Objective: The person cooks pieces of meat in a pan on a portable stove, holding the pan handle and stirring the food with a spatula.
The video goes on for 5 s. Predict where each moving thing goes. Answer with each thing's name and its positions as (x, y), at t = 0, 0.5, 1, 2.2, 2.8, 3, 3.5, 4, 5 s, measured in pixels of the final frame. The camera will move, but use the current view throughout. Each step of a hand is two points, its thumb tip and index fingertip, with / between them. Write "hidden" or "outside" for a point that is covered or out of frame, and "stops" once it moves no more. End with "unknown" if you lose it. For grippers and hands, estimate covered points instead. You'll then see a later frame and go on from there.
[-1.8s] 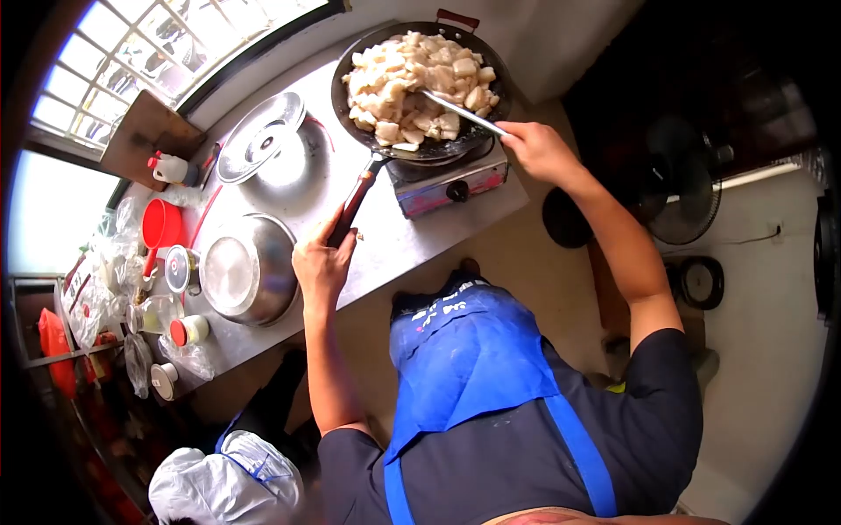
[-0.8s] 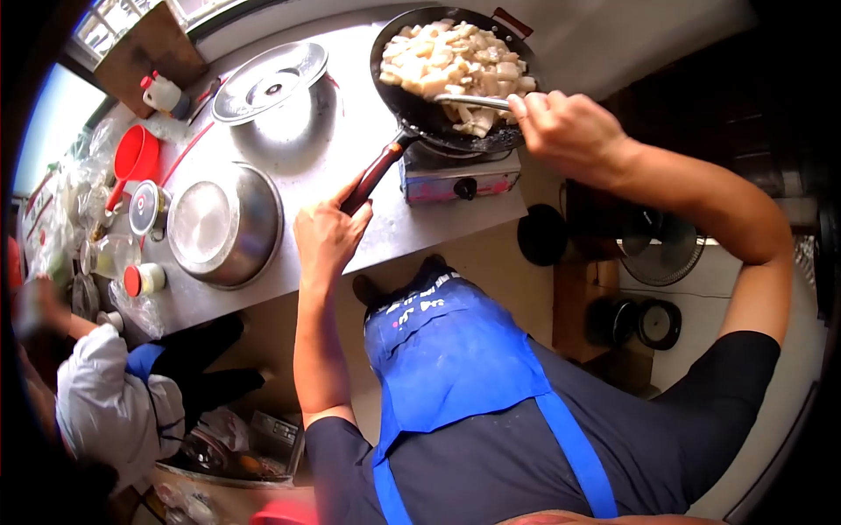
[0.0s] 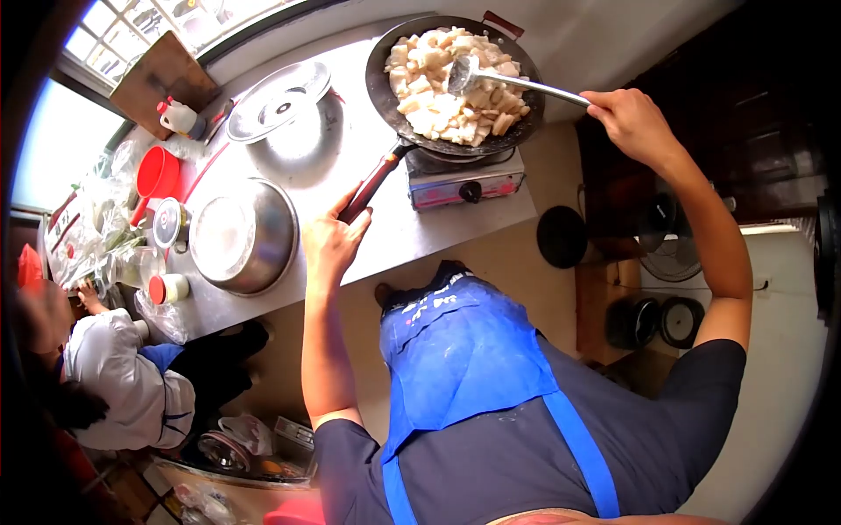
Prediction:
long metal spatula: (523, 83) (580, 84) (575, 120) (548, 105) (529, 116) (536, 118) (554, 104) (552, 104) (532, 116)
left hand: (366, 214)/(355, 185) (365, 205)/(351, 194) (369, 215)/(351, 192) (304, 276)/(332, 261) (366, 359)/(372, 362) (372, 372)/(376, 374) (349, 334)/(348, 339) (350, 347)/(366, 358) (360, 345)/(364, 349)
right hand: (594, 105)/(587, 96) (673, 118)/(663, 108) (653, 128)/(647, 127) (610, 149)/(595, 143) (594, 166)/(584, 149) (590, 185)/(579, 171) (569, 183)/(561, 167) (558, 190)/(553, 176) (548, 178)/(543, 164)

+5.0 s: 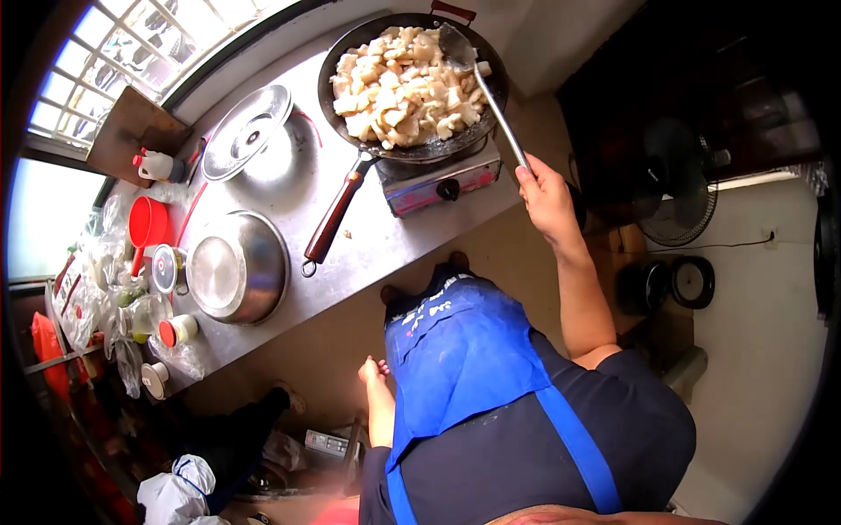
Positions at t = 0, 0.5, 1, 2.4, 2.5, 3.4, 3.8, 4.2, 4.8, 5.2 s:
long metal spatula: (493, 105) (502, 97) (505, 83) (461, 60) (461, 61) (477, 77) (446, 66) (426, 63) (426, 72) (445, 79)
left hand: (369, 354)/(374, 357) (372, 353)/(377, 356) (369, 348)/(374, 351) (392, 381)/(409, 378) (398, 383)/(415, 380) (368, 381)/(389, 375) (372, 388)/(389, 378) (382, 389)/(399, 379) stops
right hand: (519, 168)/(513, 152) (528, 160)/(522, 145) (539, 155)/(531, 138) (491, 120)/(475, 107) (494, 118)/(477, 104) (513, 131)/(495, 119) (485, 121)/(470, 109) (467, 116)/(450, 105) (471, 124)/(453, 113) (484, 129)/(467, 119)

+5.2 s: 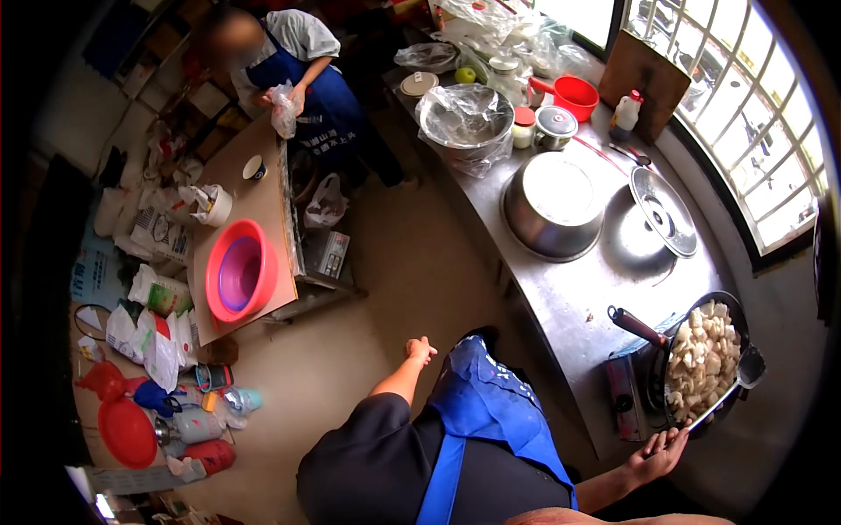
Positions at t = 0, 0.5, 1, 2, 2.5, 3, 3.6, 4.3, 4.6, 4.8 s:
long metal spatula: (719, 400) (720, 394) (720, 392) (732, 450) (722, 441) (714, 413) (730, 423) (701, 427) (704, 408) (704, 405)
left hand: (424, 334)/(434, 351) (427, 331)/(436, 348) (431, 330)/(441, 347) (630, 345)/(649, 324) (627, 335)/(649, 325) stops
right hand: (690, 431)/(692, 417) (689, 426)/(691, 412) (692, 424)/(694, 409) (734, 491)/(724, 495) (730, 472)/(723, 480) (704, 442)/(704, 441) (712, 482)/(723, 469) (709, 461)/(706, 459) (698, 441)/(696, 439) (692, 440)/(691, 438)

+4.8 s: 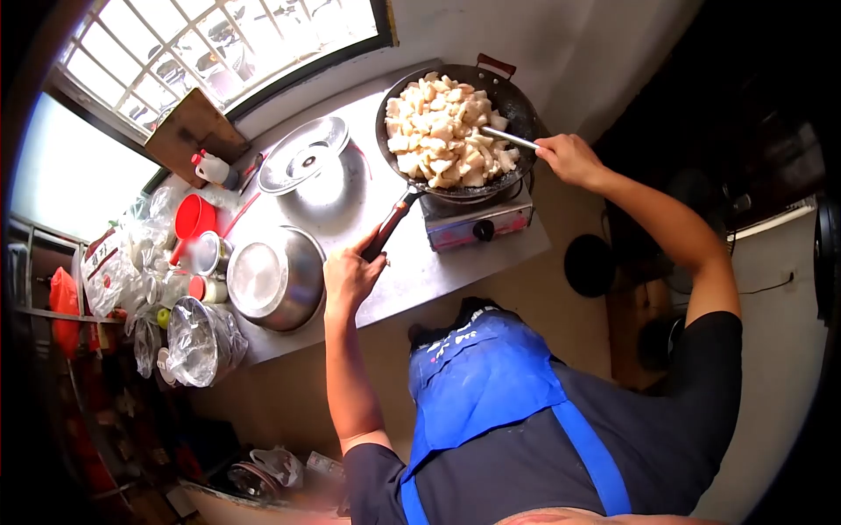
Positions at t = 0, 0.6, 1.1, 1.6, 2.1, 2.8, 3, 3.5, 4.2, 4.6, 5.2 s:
long metal spatula: (499, 134) (496, 138) (553, 143) (521, 170) (505, 162) (570, 135) (531, 138) (508, 132) (541, 130) (466, 162) (496, 142)
right hand: (539, 151)/(538, 149) (571, 182)/(555, 159) (642, 168)/(624, 144) (587, 209)/(568, 186) (559, 205)/(545, 179) (637, 140)/(622, 131) (600, 166)/(580, 144) (555, 161)/(548, 144) (607, 83)/(584, 79) (523, 159)/(500, 150) (555, 146)/(546, 140)

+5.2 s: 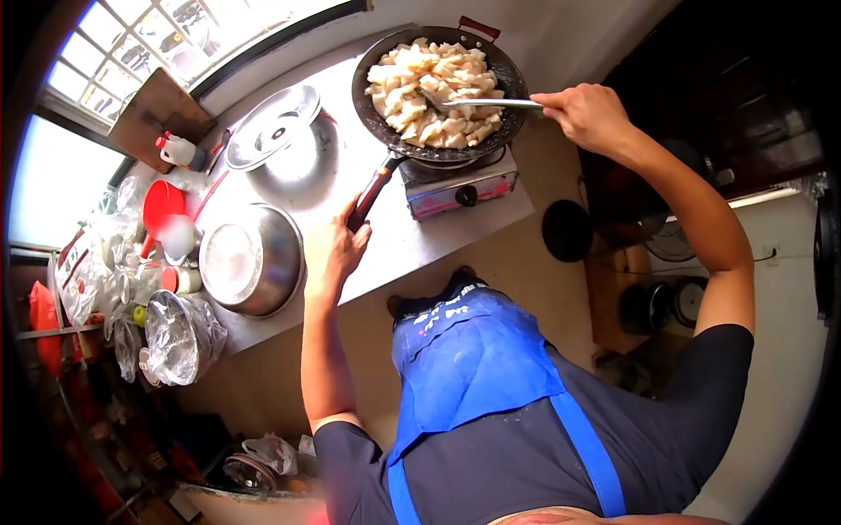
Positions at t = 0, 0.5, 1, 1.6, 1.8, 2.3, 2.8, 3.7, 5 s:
long metal spatula: (486, 102) (526, 79) (386, 87) (460, 62) (504, 78) (590, 100) (524, 120) (506, 89) (489, 86)
black wok with wooden handle: (440, 94) (440, 94) (423, 97) (419, 98) (433, 94) (443, 92) (437, 92) stops
right hand: (549, 108)/(539, 101) (604, 83)/(592, 75) (429, 74)/(439, 73) (513, 57)/(511, 55) (568, 91)/(560, 87) (669, 101)/(654, 101) (584, 142)/(571, 133) (577, 111)/(562, 96) (535, 103)/(533, 94)

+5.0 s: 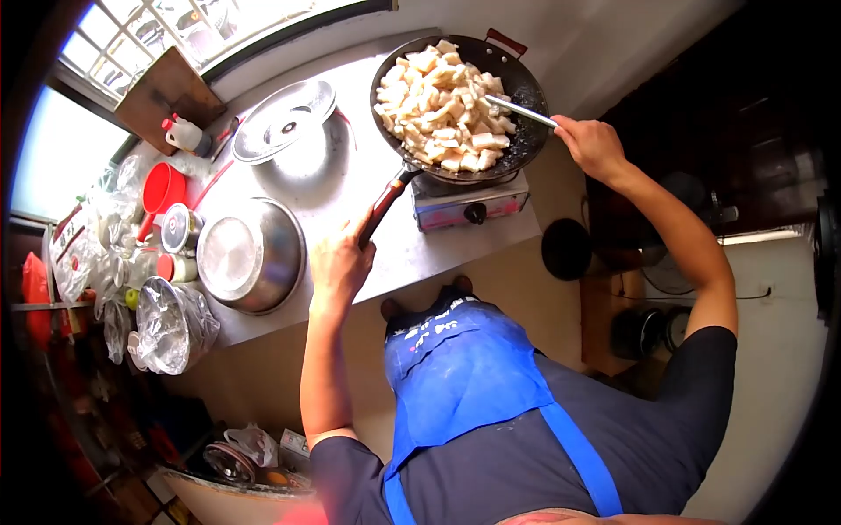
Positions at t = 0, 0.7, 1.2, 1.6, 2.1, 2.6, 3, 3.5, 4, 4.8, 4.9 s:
long metal spatula: (513, 108) (567, 82) (533, 89) (517, 94) (516, 100) (578, 121) (549, 178) (491, 138) (542, 112) (554, 107) (554, 106)
right hand: (557, 130)/(556, 120) (634, 100)/(630, 91) (580, 81)/(578, 80) (564, 101)/(560, 99) (582, 124)/(578, 112) (666, 169)/(658, 143) (634, 232)/(614, 200) (531, 200)/(524, 168) (611, 141)/(609, 140) (622, 105)/(614, 92) (624, 105)/(619, 96)

